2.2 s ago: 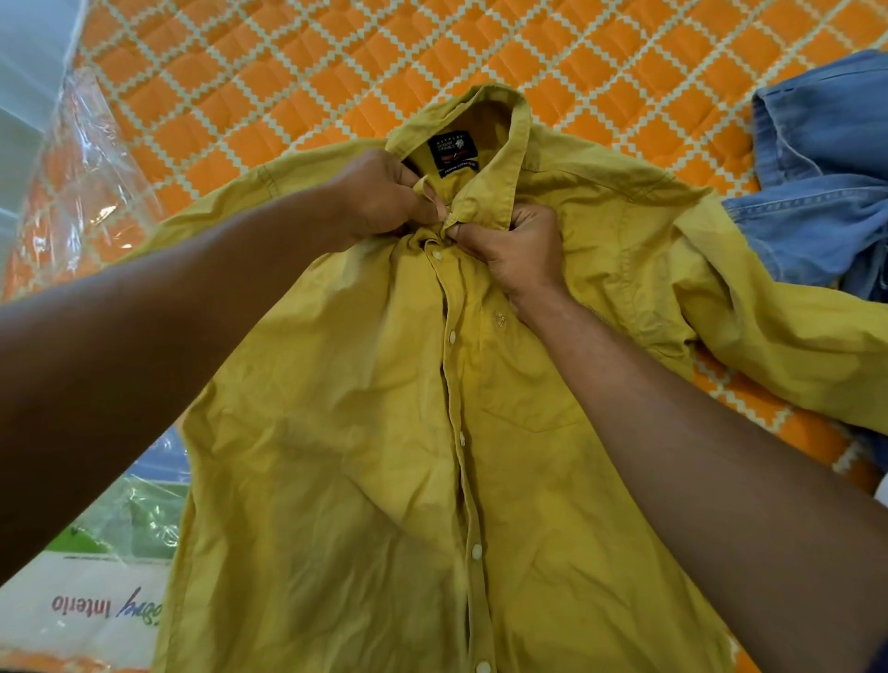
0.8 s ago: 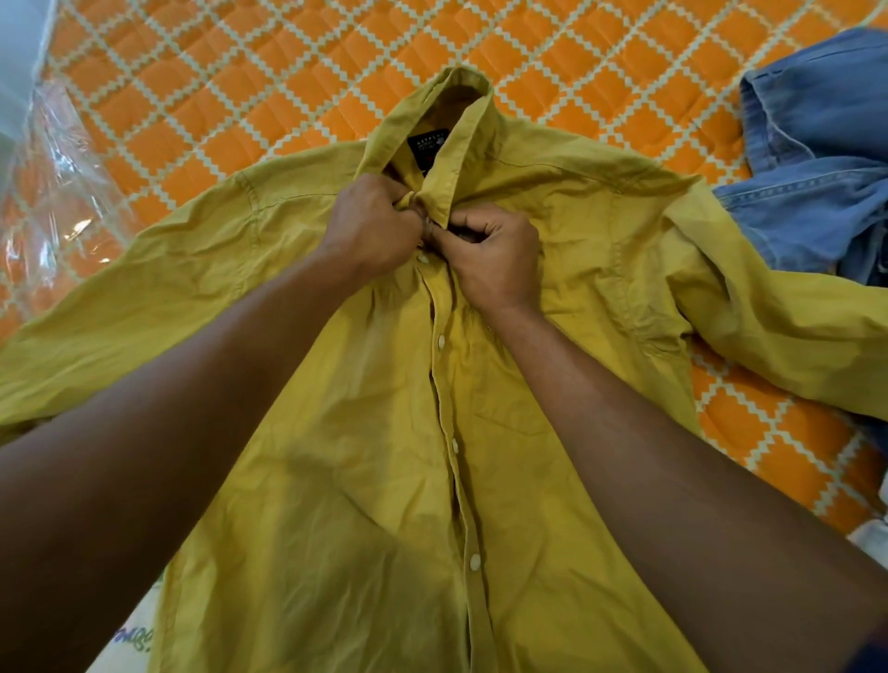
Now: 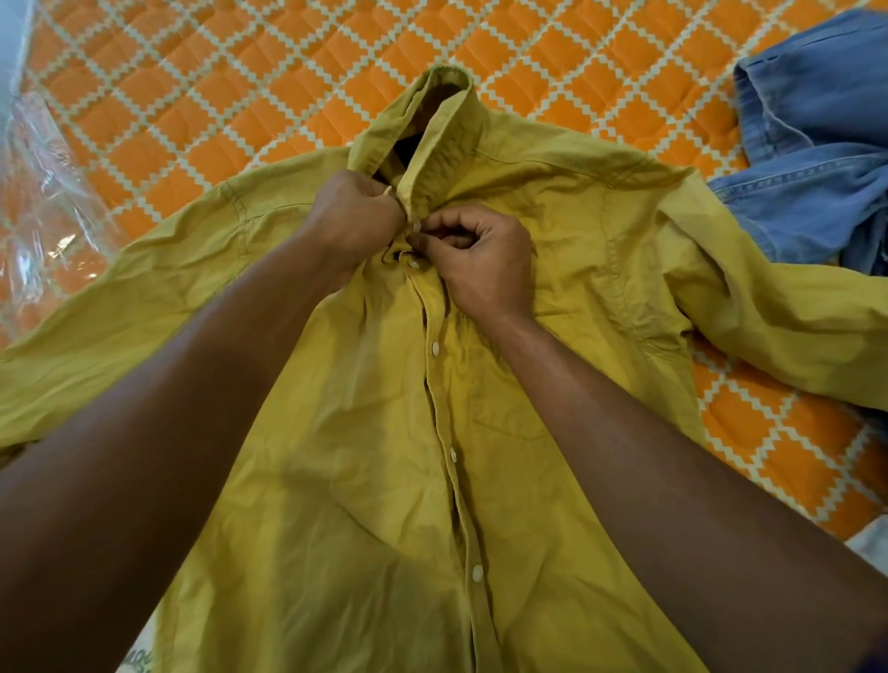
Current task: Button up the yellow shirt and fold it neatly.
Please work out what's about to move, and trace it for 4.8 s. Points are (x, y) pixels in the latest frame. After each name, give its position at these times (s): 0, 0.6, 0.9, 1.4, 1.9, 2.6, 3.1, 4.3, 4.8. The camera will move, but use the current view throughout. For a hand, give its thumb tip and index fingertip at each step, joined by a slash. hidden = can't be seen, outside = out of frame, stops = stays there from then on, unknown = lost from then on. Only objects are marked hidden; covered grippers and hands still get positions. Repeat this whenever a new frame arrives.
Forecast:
yellow button-up shirt: (437, 409) (436, 412) (438, 410) (439, 413) (436, 417) (437, 416) (440, 416) (397, 355) (362, 326)
left hand: (402, 222)/(404, 228) (409, 233)/(413, 231) (408, 227)/(406, 213) (402, 250)/(394, 246) (409, 224)/(407, 236) (396, 227)/(402, 246) (397, 225)/(403, 243) (117, 85)/(122, 65) (252, 447)/(205, 392)
right hand: (417, 236)/(427, 227) (398, 230)/(409, 241) (405, 242)/(409, 245) (412, 231)/(414, 234) (415, 244)/(413, 252) (413, 236)/(414, 245) (405, 231)/(413, 236) (568, 37)/(581, 40) (516, 391)/(542, 333)

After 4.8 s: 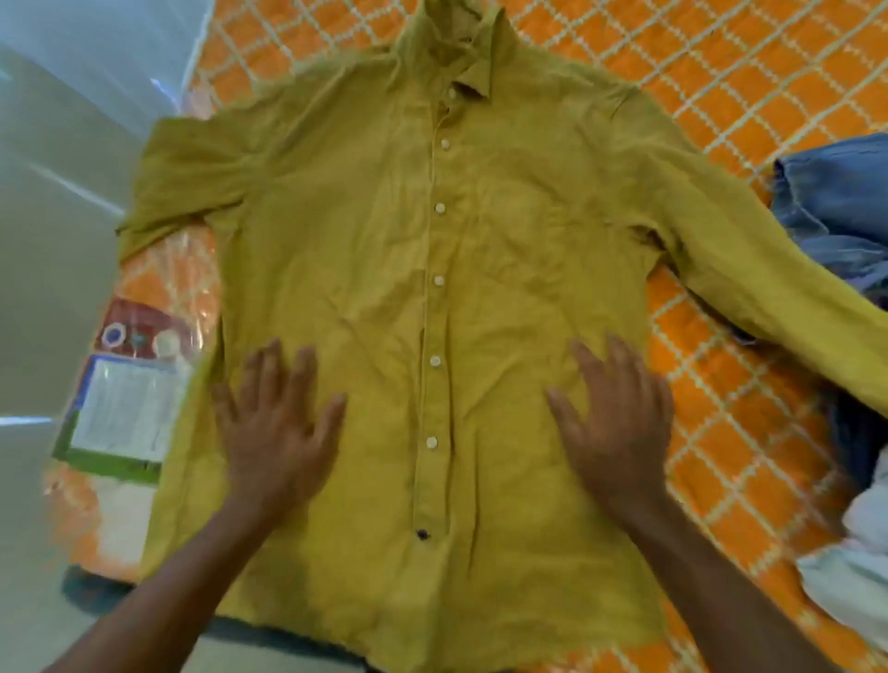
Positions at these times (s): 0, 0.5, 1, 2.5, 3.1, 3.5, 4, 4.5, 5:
yellow button-up shirt: (437, 319) (407, 362) (359, 429) (341, 456) (244, 445) (274, 435) (293, 436) (340, 446) (335, 452)
left hand: (337, 400)/(303, 350) (149, 511)/(129, 516) (515, 474)/(494, 397) (120, 339)/(91, 340) outside outside (345, 334)/(356, 262) (604, 488)/(514, 418) (502, 559)/(501, 521)
right hand: (551, 393)/(580, 350) (582, 551)/(563, 503) (770, 411)/(781, 412) (78, 276)/(95, 223) (10, 256)/outside (121, 230)/(64, 204) (405, 199)/(408, 204) (556, 303)/(631, 271) (554, 320)/(564, 294)

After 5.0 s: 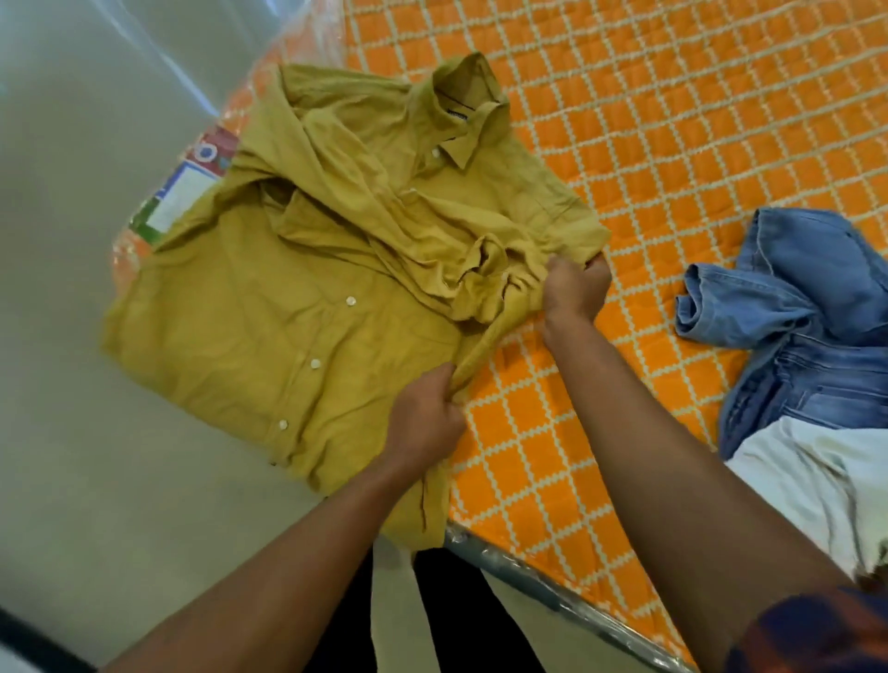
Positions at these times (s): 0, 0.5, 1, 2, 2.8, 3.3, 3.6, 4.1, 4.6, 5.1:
yellow button-up shirt: (354, 291) (247, 267) (195, 229) (297, 245) (258, 226) (230, 269) (157, 341) (42, 441) (189, 253) (244, 263)
left hand: (449, 405)/(457, 386) (116, 349)/(134, 349) (74, 331)/(96, 323) (307, 190)/(291, 132) (147, 316)/(116, 299) (71, 420)/(109, 393) (7, 450)/(24, 421) outside (120, 74)/(121, 70) (284, 229)/(306, 183)
right hand: (549, 258)/(563, 245) (279, 15)/(289, 32) (186, 104)/(210, 48) (368, 107)/(401, 72) (222, 432)/(278, 386) (177, 449)/(232, 427) (140, 511)/(237, 461) (36, 639)/(122, 542) (352, 221)/(325, 223) (272, 214)/(304, 177)

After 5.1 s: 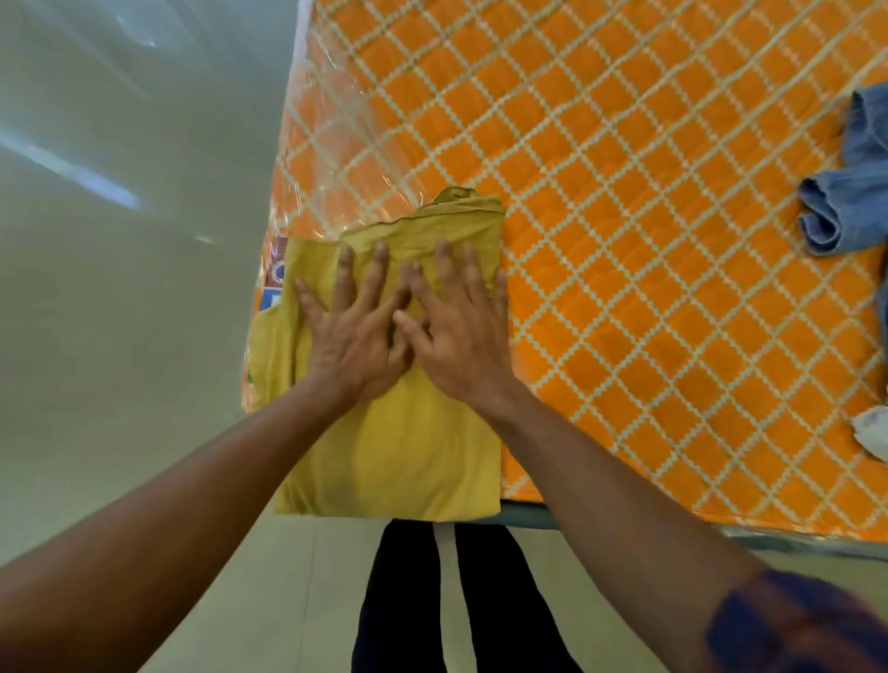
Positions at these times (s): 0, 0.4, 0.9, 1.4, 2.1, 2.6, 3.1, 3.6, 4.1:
yellow button-up shirt: (395, 375) (377, 357) (381, 367) (396, 451) (416, 393) (446, 389) (403, 338) (362, 386) (330, 346)
left hand: (418, 324)/(413, 266) (395, 296)/(366, 231) (327, 509)/(362, 423) (339, 342)/(345, 328) (389, 366)/(361, 306) (383, 358)/(318, 325) (350, 395)/(285, 421) (446, 371)/(353, 339) (391, 342)/(306, 307)
right hand: (402, 315)/(411, 262) (441, 292)/(475, 244) (475, 484)/(435, 431) (503, 339)/(499, 326) (449, 342)/(494, 300) (481, 342)/(507, 332) (372, 256)/(366, 222) (376, 344)/(358, 288) (329, 303)/(318, 243)

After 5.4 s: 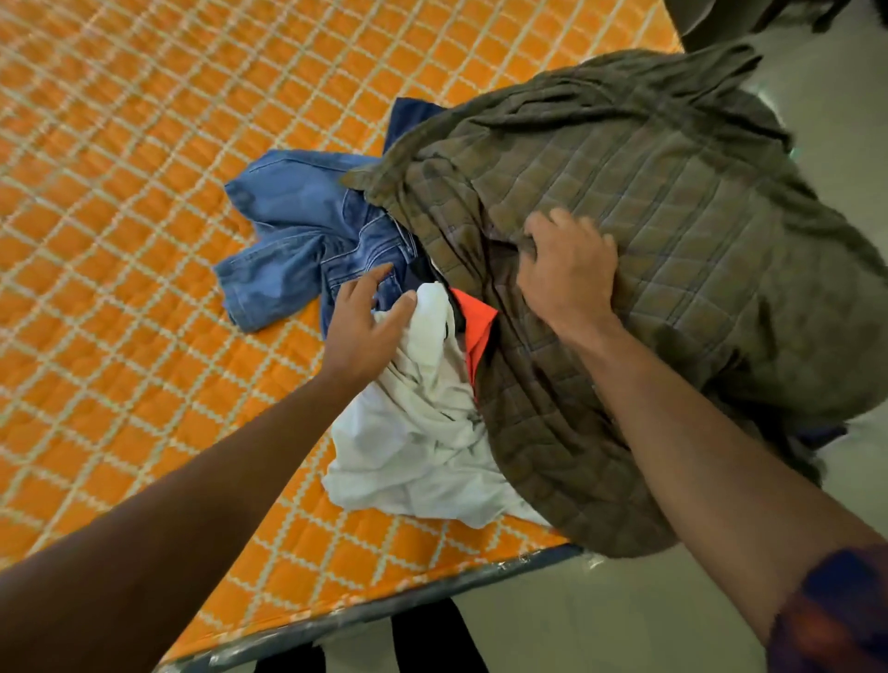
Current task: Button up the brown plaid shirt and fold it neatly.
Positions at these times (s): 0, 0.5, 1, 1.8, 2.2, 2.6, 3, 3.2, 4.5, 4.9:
brown plaid shirt: (638, 278) (491, 348) (329, 426) outside (53, 362) (58, 373) (62, 386) (52, 408) (29, 447) (13, 474)

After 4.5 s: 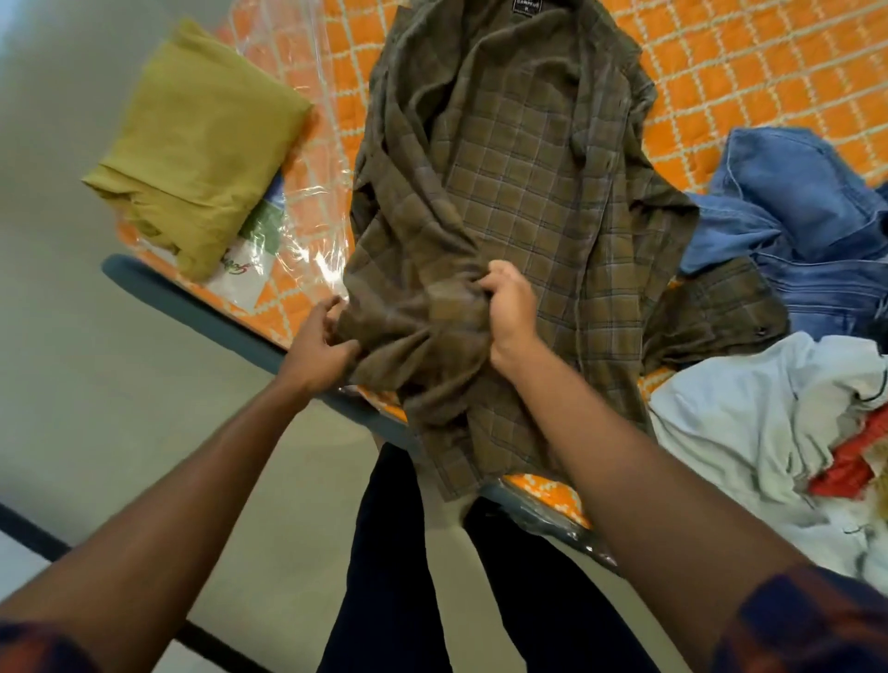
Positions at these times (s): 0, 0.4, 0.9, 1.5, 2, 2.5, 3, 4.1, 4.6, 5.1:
brown plaid shirt: (506, 229) (509, 244) (517, 219) (522, 220) (488, 223) (495, 230) (443, 303) (445, 244) (429, 266) (434, 267)
left hand: (361, 342)/(343, 297) (413, 357)/(411, 342) (420, 308)/(366, 292) (265, 251)/(278, 228) (343, 260)/(301, 234) (403, 394)/(417, 346) (356, 455)/(357, 444) (426, 45)/(425, 41) (427, 117)/(400, 115) (425, 92)/(388, 65)
right hand: (473, 291)/(475, 281) (453, 265)/(457, 284) (551, 261)/(538, 253) (473, 327)/(487, 284) (390, 335)/(398, 305) (545, 429)/(538, 393) (492, 508)/(470, 489) (641, 122)/(632, 129) (488, 149)/(509, 171) (570, 128)/(564, 122)

